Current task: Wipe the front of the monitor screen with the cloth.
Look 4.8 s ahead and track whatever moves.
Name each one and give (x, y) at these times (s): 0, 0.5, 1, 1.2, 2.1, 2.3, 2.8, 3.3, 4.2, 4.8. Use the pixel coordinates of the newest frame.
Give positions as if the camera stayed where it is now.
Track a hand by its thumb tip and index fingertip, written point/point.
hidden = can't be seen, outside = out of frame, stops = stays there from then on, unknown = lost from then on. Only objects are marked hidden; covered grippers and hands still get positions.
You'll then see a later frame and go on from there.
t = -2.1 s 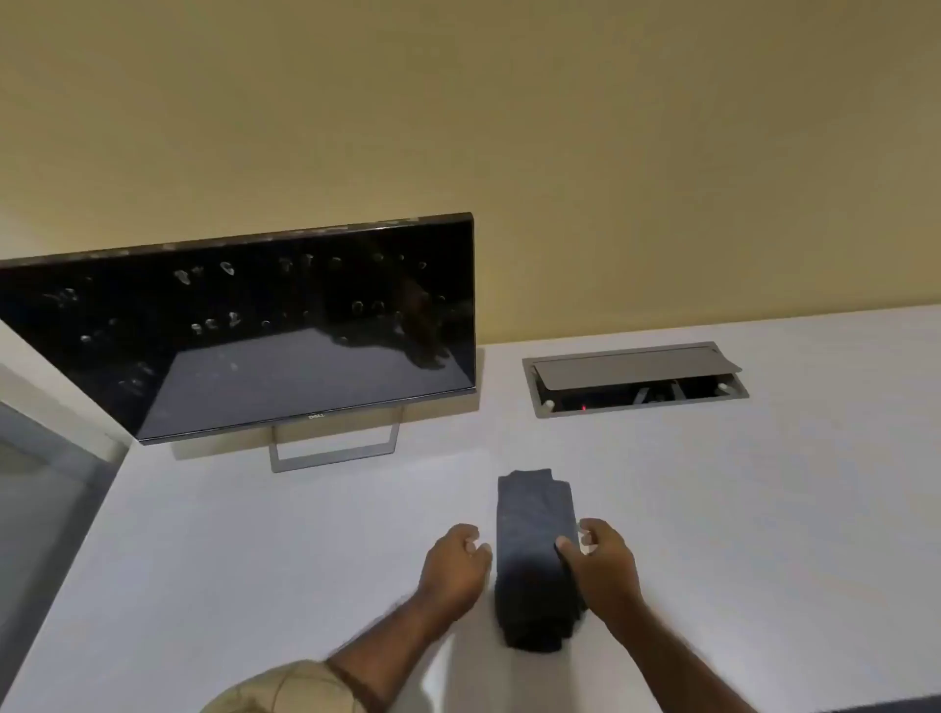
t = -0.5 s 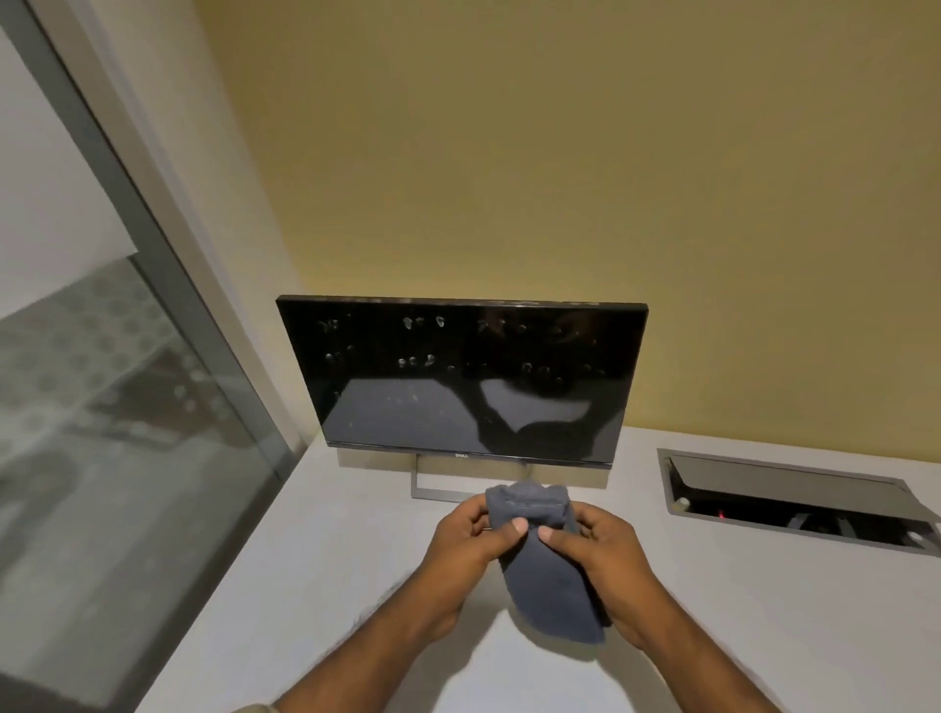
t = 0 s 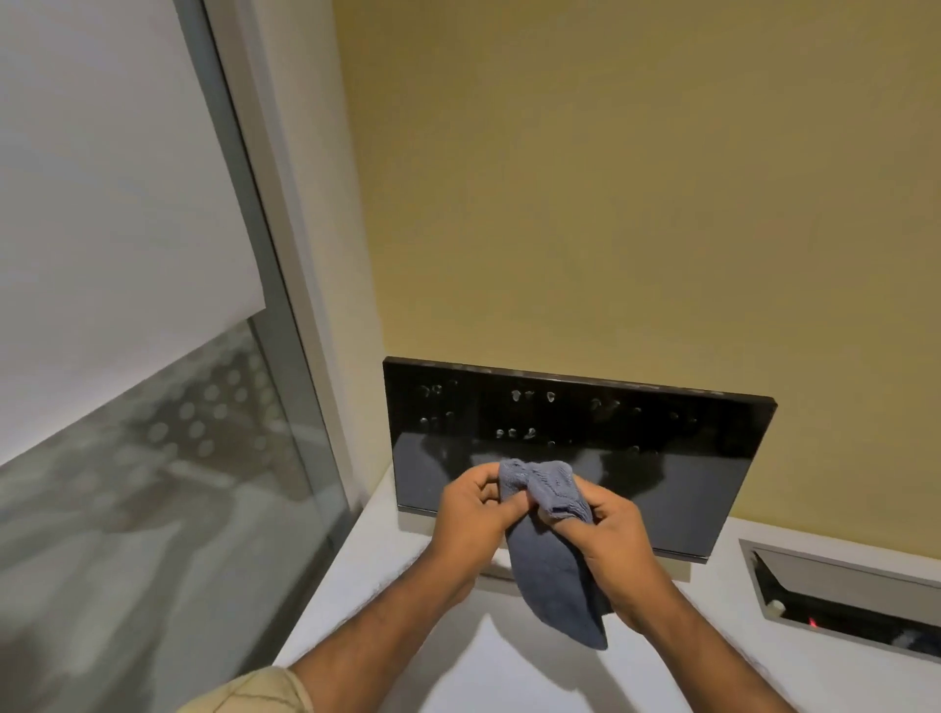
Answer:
blue-grey cloth: (548, 547) (479, 461) (497, 420) (500, 447) (475, 418) (481, 451) (462, 435) (464, 439) (492, 519) (479, 513)
left hand: (528, 491)/(525, 467) (426, 419)/(419, 391) (385, 393)/(382, 354) (382, 397)/(381, 355) (365, 372)/(380, 355) (363, 373)/(380, 355) (356, 370)/(381, 356) (363, 377)/(380, 359) (362, 382)/(381, 365) (363, 383)/(382, 367)
right hand: (542, 502)/(535, 472) (482, 455)/(471, 413) (475, 418)/(460, 381) (466, 460)/(446, 417) (450, 411)/(430, 371) (434, 468)/(411, 425) (419, 441)/(398, 402) (440, 431)/(426, 390) (446, 521)/(434, 489) (429, 535)/(418, 500)

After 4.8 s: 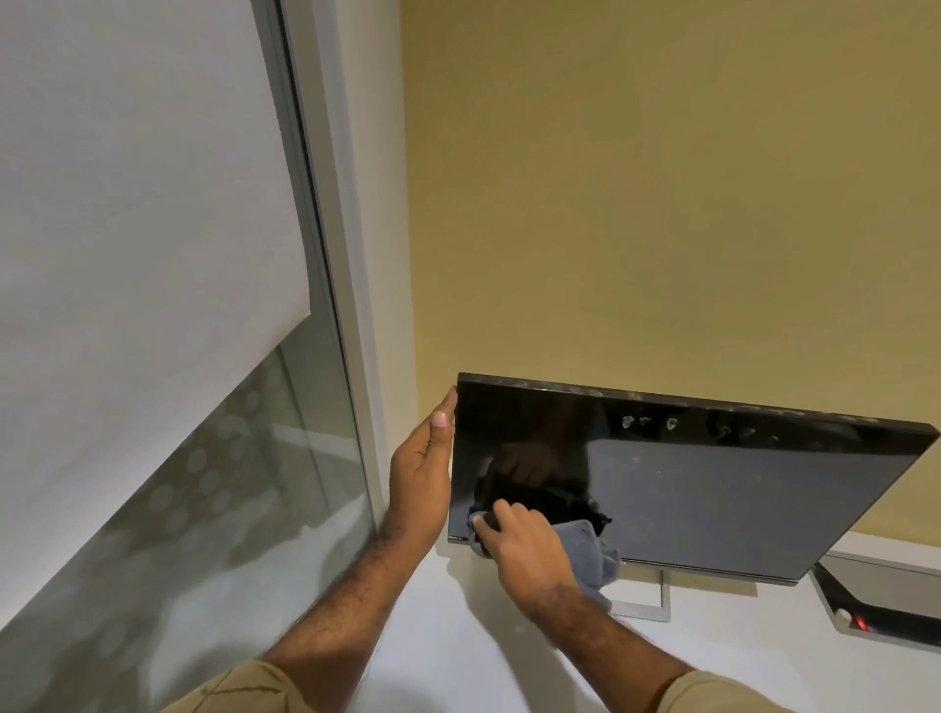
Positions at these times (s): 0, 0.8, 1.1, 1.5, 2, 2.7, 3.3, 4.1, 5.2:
blue-grey cloth: (562, 553) (545, 561) (569, 575) (553, 571) (573, 594) (553, 415) (591, 431) (579, 425) (620, 431)
left hand: (443, 413)/(454, 386) (443, 415)/(453, 389) (445, 416)/(453, 390) (447, 416)/(453, 390) (446, 413)/(454, 387) (454, 439)/(453, 365) (449, 447)/(456, 379) (452, 440)/(452, 374) (535, 408)/(532, 361)
right hand: (504, 581)/(486, 540) (468, 550)/(464, 537) (494, 556)/(492, 546) (498, 548)/(484, 530) (573, 576)/(545, 533) (571, 430)/(541, 374) (503, 359)/(503, 367) (517, 387)/(501, 370) (593, 415)/(555, 376)

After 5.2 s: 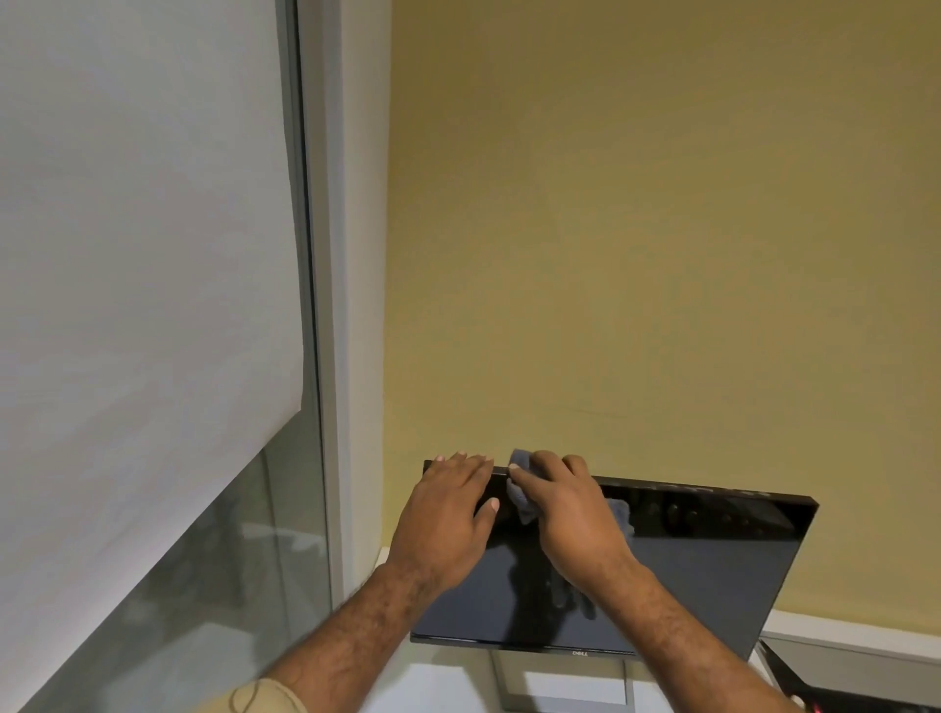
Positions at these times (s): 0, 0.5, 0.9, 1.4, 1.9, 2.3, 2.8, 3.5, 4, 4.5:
blue-grey cloth: (566, 510) (596, 510) (651, 520) (702, 539) (704, 541) (724, 551) (666, 544) (697, 551) (757, 555) (820, 571)
left hand: (493, 491)/(490, 449) (497, 498)/(488, 450) (508, 502)/(489, 448) (520, 493)/(485, 447) (523, 491)/(485, 453) (521, 494)/(489, 455) (519, 501)/(486, 459) (517, 501)/(485, 469) (512, 497)/(484, 466) (509, 494)/(487, 464)
right hand: (543, 496)/(510, 462) (580, 500)/(545, 467) (633, 506)/(592, 468) (664, 483)/(648, 490) (632, 513)/(645, 490) (716, 517)/(685, 480) (650, 513)/(628, 500) (679, 515)/(644, 487) (733, 523)/(703, 488) (797, 532)/(758, 486)

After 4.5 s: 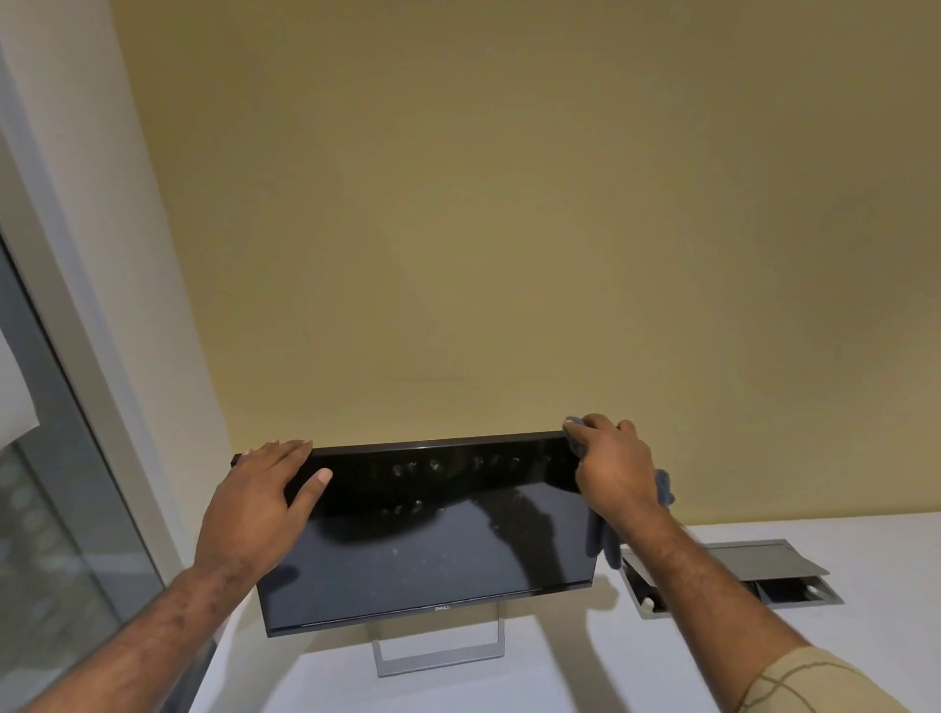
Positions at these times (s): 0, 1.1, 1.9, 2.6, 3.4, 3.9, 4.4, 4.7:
blue-grey cloth: (613, 488) (462, 538) (447, 498) (427, 536) (403, 496) (422, 543) (438, 543) (433, 507)
left hand: (319, 473)/(305, 446) (306, 478)/(303, 443) (299, 477)/(302, 443) (295, 476)/(304, 444) stops
right hand: (594, 458)/(566, 422) (468, 546)/(458, 485) (432, 509)/(414, 462) (403, 544)/(376, 523) (401, 515)/(380, 471) (385, 568)/(344, 539) (424, 581)/(383, 541) (437, 543)/(414, 491)

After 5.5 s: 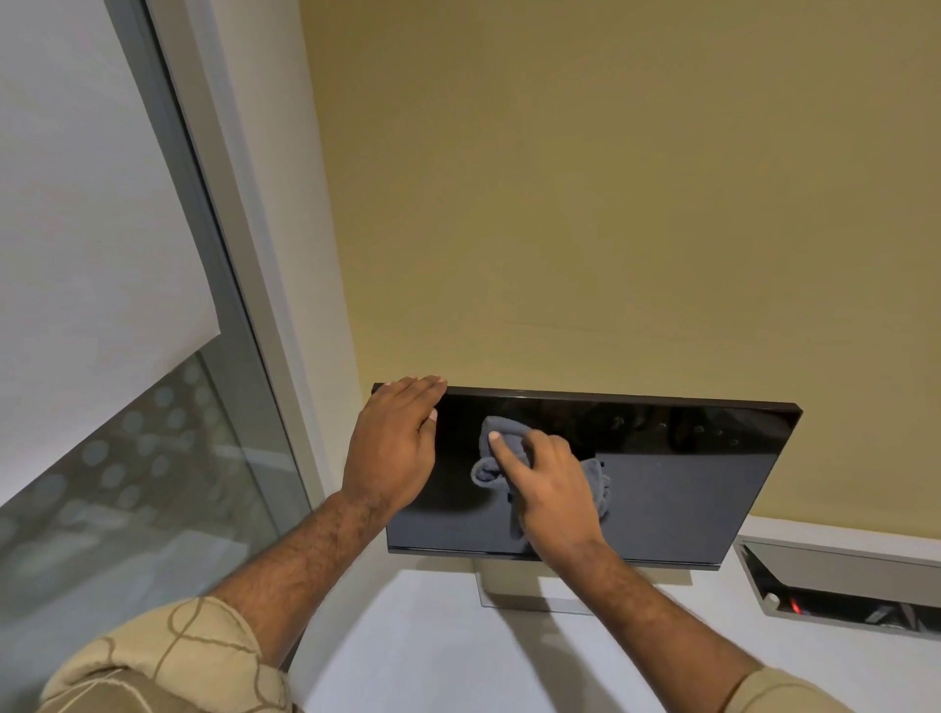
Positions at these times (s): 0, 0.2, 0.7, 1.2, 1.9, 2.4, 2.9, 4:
blue-grey cloth: (529, 469) (535, 521) (505, 487) (551, 548) (521, 564) (586, 586) (560, 573) (590, 599)
right hand: (527, 499)/(501, 438) (521, 551)/(478, 506) (500, 517)/(467, 458) (493, 553)/(478, 535) (470, 562)/(458, 534) (522, 574)/(522, 556) (526, 561)/(518, 550) (595, 579)/(580, 552)

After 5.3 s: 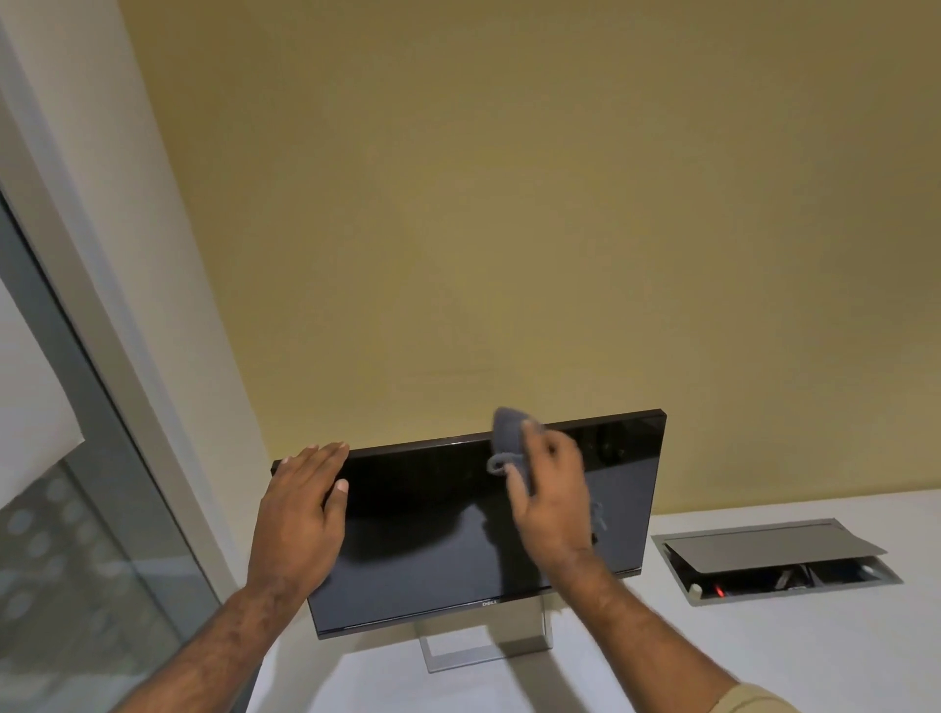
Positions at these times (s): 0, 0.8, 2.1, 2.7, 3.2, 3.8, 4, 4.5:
blue-grey cloth: (526, 463) (506, 473) (630, 441) (649, 448) (601, 548) (583, 568) (580, 519) (546, 565)
left hand: (336, 479)/(343, 449) (340, 481)/(342, 450) (464, 460)/(455, 428) (462, 462)/(454, 430) (458, 462)/(454, 430) stops
right hand: (511, 465)/(528, 419) (474, 488)/(484, 448) (632, 447)/(653, 406) (652, 455)/(663, 411) (592, 558)/(559, 510) (568, 576)/(528, 532) (579, 530)/(566, 483) (525, 585)/(486, 544)

